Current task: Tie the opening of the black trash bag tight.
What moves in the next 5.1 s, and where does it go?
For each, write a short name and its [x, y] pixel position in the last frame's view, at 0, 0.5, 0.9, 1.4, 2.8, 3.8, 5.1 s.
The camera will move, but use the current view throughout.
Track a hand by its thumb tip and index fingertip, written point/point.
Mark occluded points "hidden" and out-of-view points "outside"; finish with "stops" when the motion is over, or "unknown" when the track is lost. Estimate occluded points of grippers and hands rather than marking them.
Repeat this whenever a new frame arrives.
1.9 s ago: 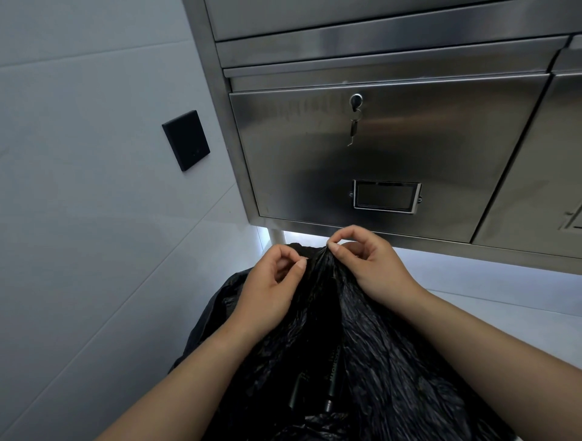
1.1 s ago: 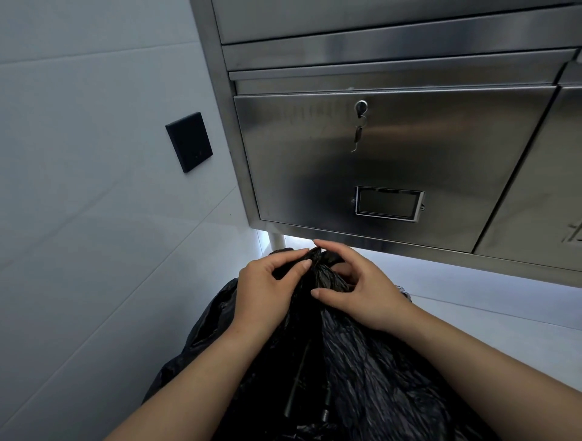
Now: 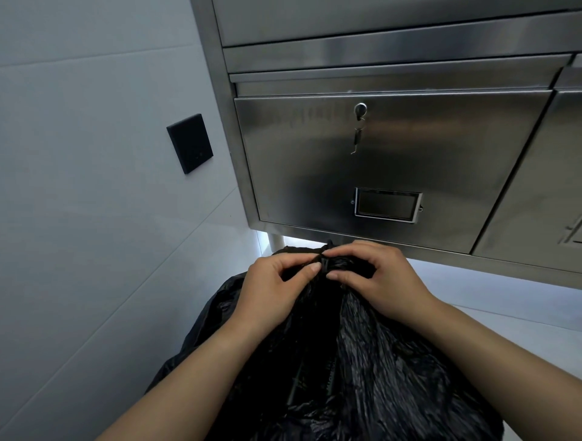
left hand: [319, 263]/[327, 251] [318, 261]/[326, 254] [319, 264]/[326, 255] [327, 270]/[329, 258] [316, 268]/[331, 259] [311, 262]/[318, 257] [303, 254]/[314, 261]
right hand: [329, 274]/[322, 252] [330, 272]/[325, 256] [329, 270]/[328, 261] [329, 258]/[335, 275] [329, 262]/[326, 260] [338, 258]/[339, 261] [335, 265]/[340, 270]

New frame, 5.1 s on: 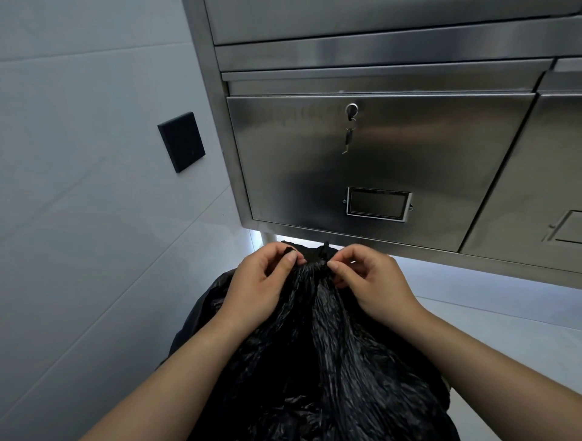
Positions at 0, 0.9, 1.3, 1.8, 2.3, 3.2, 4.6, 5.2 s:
left hand: [294, 252]/[305, 259] [288, 247]/[307, 253] [289, 255]/[305, 270] [281, 239]/[295, 256] [324, 274]/[326, 266] [311, 279]/[310, 280] [292, 271]/[297, 260] [293, 279]/[301, 281]
right hand: [326, 263]/[330, 268] [320, 267]/[323, 272] [329, 266]/[331, 272] [330, 253]/[333, 260] [327, 256]/[330, 260] [321, 278]/[328, 283] [328, 270]/[331, 265] [329, 268]/[331, 263]

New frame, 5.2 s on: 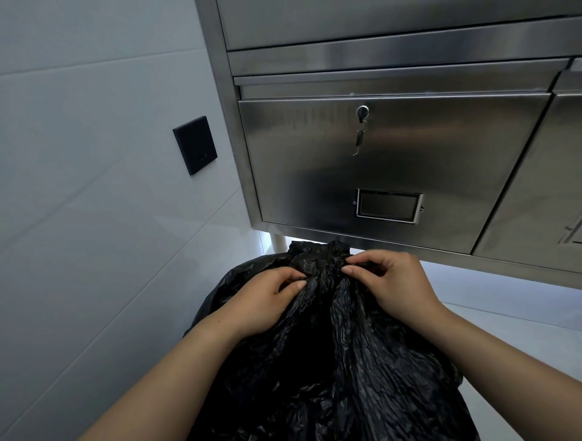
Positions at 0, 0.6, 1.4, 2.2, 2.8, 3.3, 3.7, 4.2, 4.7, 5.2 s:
black trash bag: [327, 355] [330, 353] [320, 342] [310, 346] [316, 343] [328, 336] [318, 328] [320, 349] [325, 352] [321, 346]
left hand: [305, 280]/[312, 282] [273, 250]/[280, 262] [331, 249]/[327, 250] [316, 280]/[306, 277] [284, 242]/[294, 271] [268, 254]/[269, 276] [286, 232]/[288, 249] [277, 263]/[289, 284] [311, 273]/[313, 267] [331, 285]/[334, 258]
right hand: [341, 269]/[343, 265] [360, 256]/[365, 262] [336, 262]/[339, 262] [338, 285]/[335, 289] [338, 268]/[343, 274] [379, 261]/[384, 270] [332, 262]/[342, 268] [344, 277]/[353, 285] [337, 269]/[347, 279] [342, 258]/[341, 268]

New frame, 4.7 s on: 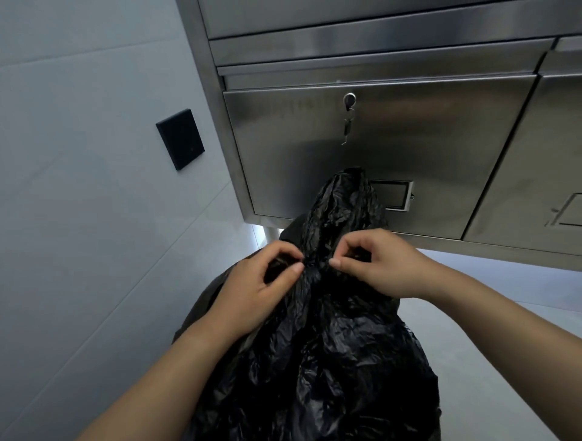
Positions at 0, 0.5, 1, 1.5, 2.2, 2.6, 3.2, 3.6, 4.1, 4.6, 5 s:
black trash bag: [316, 341] [313, 336] [312, 339] [315, 348] [315, 355] [311, 350] [311, 369] [305, 375] [297, 361] [292, 348] [287, 389]
left hand: [300, 264]/[302, 258] [321, 276]/[323, 249] [307, 273]/[301, 258] [314, 288]/[304, 278] [311, 285]/[299, 277] [280, 285]/[265, 294] [291, 280]/[266, 308] [250, 283]/[241, 307] [258, 265]/[271, 276] [264, 274]/[261, 258] [252, 348]/[262, 336]
right hand: [327, 260]/[336, 269] [331, 248]/[331, 259] [330, 227]/[328, 248] [330, 241]/[336, 263] [333, 254]/[323, 265] [369, 245]/[362, 260] [335, 256]/[335, 273] [375, 242]/[372, 258] [343, 243]/[337, 227] [309, 255]/[302, 248] [301, 311]/[294, 293]

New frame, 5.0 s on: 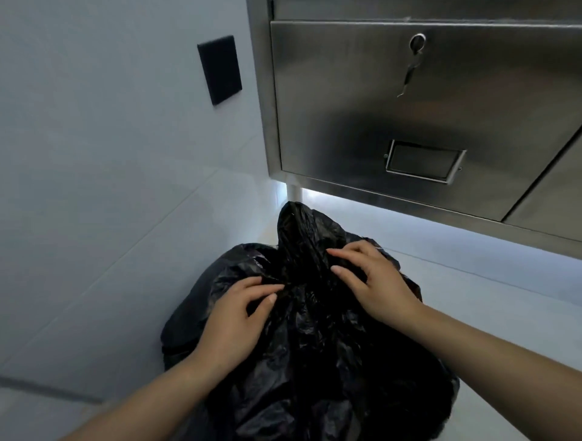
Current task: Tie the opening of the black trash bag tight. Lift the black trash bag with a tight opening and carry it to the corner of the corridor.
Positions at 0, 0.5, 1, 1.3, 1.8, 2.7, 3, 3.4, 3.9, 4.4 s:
black trash bag: [309, 338] [313, 343] [311, 319] [300, 325] [298, 330] [311, 347] [303, 346] [299, 334] hidden hidden
left hand: [278, 295]/[289, 285] [307, 333]/[304, 287] [282, 280]/[294, 248] [297, 283]/[311, 244] [278, 270]/[296, 252] [300, 354]/[298, 312] [275, 371]/[277, 334] [257, 307]/[264, 272] unknown
right hand: [332, 267]/[324, 249] [344, 273]/[339, 258] [317, 281]/[315, 227] [291, 335]/[299, 240] [297, 318]/[301, 239] [311, 365]/[304, 301] [295, 397]/[283, 336] [316, 324]/[304, 276] unknown

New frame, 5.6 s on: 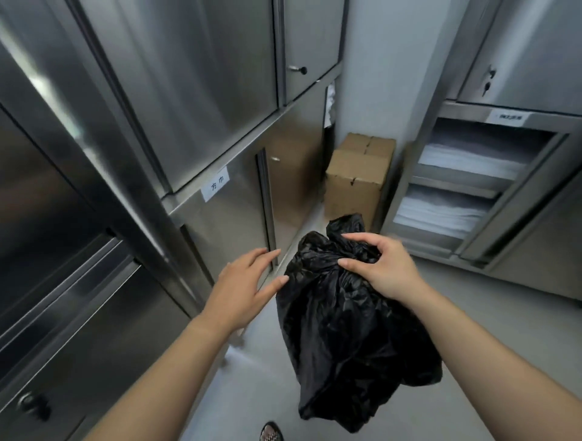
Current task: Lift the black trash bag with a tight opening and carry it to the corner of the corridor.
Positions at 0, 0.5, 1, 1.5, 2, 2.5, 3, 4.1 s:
black trash bag: [350, 323] [362, 205] [400, 134] [411, 93] [400, 98] [392, 77] [396, 34] [400, 26]
left hand: [286, 275]/[280, 247] [312, 181]/[312, 172] [357, 132]/[353, 131] [377, 114]/[375, 105] [358, 98]/[359, 98] [355, 53]/[358, 53] outside outside
right hand: [336, 262]/[340, 237] [371, 151]/[378, 135] [403, 86]/[410, 71] [430, 47]/[438, 29] [431, 42]/[438, 26] [431, 30]/[440, 12] outside [407, 3]/outside

